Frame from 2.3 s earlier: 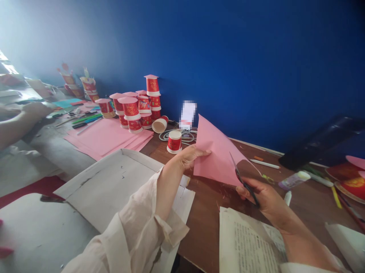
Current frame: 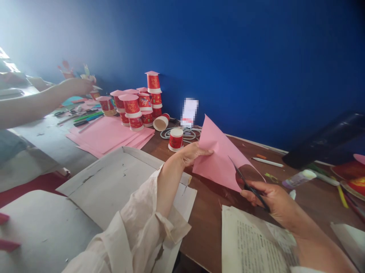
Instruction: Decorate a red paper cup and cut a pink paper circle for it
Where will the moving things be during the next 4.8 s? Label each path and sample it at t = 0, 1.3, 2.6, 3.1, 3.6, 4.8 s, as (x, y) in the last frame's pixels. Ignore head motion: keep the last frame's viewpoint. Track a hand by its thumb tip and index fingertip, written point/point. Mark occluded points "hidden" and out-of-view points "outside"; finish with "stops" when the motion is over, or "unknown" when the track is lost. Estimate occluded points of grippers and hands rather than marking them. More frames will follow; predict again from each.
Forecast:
pink paper sheet: (220, 156) (222, 156) (222, 157) (223, 159) (224, 158) (256, 137)
black-handled scissors: (246, 185) (248, 188) (247, 191) (248, 192) (248, 193) (243, 174)
left hand: (216, 152)/(217, 149) (217, 155)/(217, 150) (217, 159)/(218, 153) (218, 160)/(219, 154) (218, 161)/(219, 155) (231, 151)/(231, 153)
right hand: (239, 194)/(236, 186) (240, 197)/(235, 187) (241, 200)/(235, 188) (242, 203)/(235, 190) (241, 202)/(234, 190) (232, 176)/(230, 169)

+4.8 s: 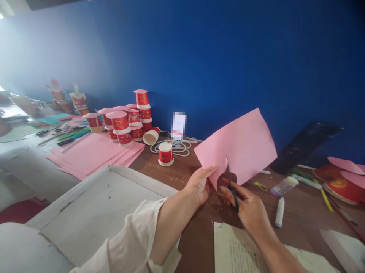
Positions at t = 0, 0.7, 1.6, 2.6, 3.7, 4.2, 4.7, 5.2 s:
pink paper sheet: (238, 149) (238, 150) (240, 152) (245, 148) (239, 157) (242, 160) (236, 160) (233, 165)
left hand: (218, 164)/(219, 165) (221, 165)/(218, 167) (217, 166)/(216, 167) (216, 159)/(214, 160) (216, 161)/(213, 163) stops
right hand: (221, 189)/(220, 182) (224, 190)/(223, 181) (226, 190)/(225, 181) (225, 195)/(224, 182) (223, 197)/(222, 184) stops

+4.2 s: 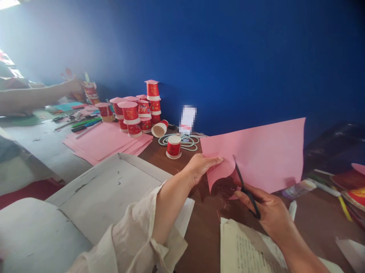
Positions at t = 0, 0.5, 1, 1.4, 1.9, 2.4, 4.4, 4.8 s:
pink paper sheet: (257, 158) (250, 158) (246, 162) (251, 163) (255, 164) (254, 164) (238, 166) (236, 167)
left hand: (228, 157)/(223, 158) (228, 157)/(223, 157) (229, 160)/(223, 160) (232, 163)/(225, 163) (230, 162)/(226, 162) (228, 164)/(223, 163) stops

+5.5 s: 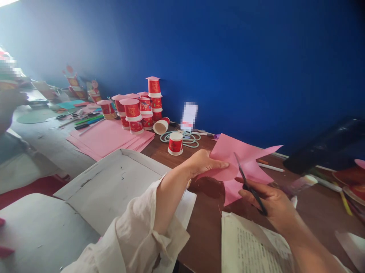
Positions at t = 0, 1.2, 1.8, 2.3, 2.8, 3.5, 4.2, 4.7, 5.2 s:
pink paper sheet: (240, 165) (236, 168) (238, 167) (237, 168) (237, 169) (238, 169) (245, 158) (240, 159) (241, 162)
black-handled scissors: (246, 184) (243, 184) (244, 185) (242, 186) (243, 188) (244, 190) (250, 176) (244, 176) (246, 178)
left hand: (235, 165)/(226, 163) (229, 164)/(224, 166) (228, 166)/(222, 166) (227, 167)/(221, 167) (228, 172)/(221, 169) (224, 172)/(218, 168) (238, 158)/(230, 165) (235, 156)/(228, 165) (237, 159)/(231, 164)
right hand: (237, 192)/(235, 181) (236, 190)/(231, 181) (236, 193)/(231, 183) (235, 194)/(231, 184) (235, 194)/(232, 185) (236, 201)/(232, 189) (240, 178)/(239, 170) (233, 181)/(232, 172) (237, 182)/(235, 172)

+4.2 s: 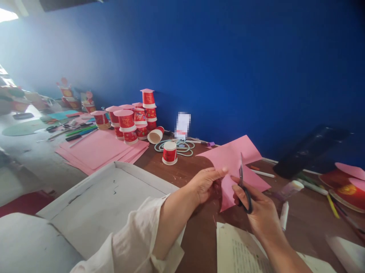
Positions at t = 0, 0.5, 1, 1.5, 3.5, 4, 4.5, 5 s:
pink paper sheet: (235, 165) (231, 167) (232, 170) (233, 170) (233, 173) stops
right hand: (232, 186)/(232, 177) (225, 189)/(225, 179) (229, 190)/(228, 180) (232, 188)/(230, 180) (230, 188)/(228, 195) (230, 188)/(227, 181) (231, 189)/(229, 181) (233, 187)/(231, 181)

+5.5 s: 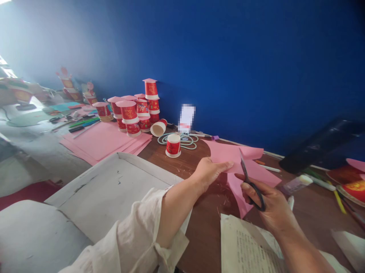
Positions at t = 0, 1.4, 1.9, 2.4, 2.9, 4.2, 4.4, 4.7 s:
pink paper sheet: (240, 168) (244, 162) (243, 166) (242, 166) (242, 171) (240, 173) (239, 171) (237, 172)
black-handled scissors: (247, 180) (251, 183) (249, 182) (249, 183) (247, 182) (245, 181) (238, 182) (254, 175)
left hand: (235, 162)/(229, 168) (241, 158)/(235, 156) (237, 159)/(233, 158) (236, 159)/(231, 159) (235, 163)/(229, 164) (226, 157)/(221, 157) (223, 154)/(218, 155) (229, 155)/(222, 151)
right hand: (240, 181)/(236, 174) (236, 192)/(238, 176) (237, 189)/(239, 175) (238, 187)/(237, 176) (236, 188)/(236, 177) (236, 183)/(235, 178) (231, 185)/(228, 179) (241, 175)/(243, 167)

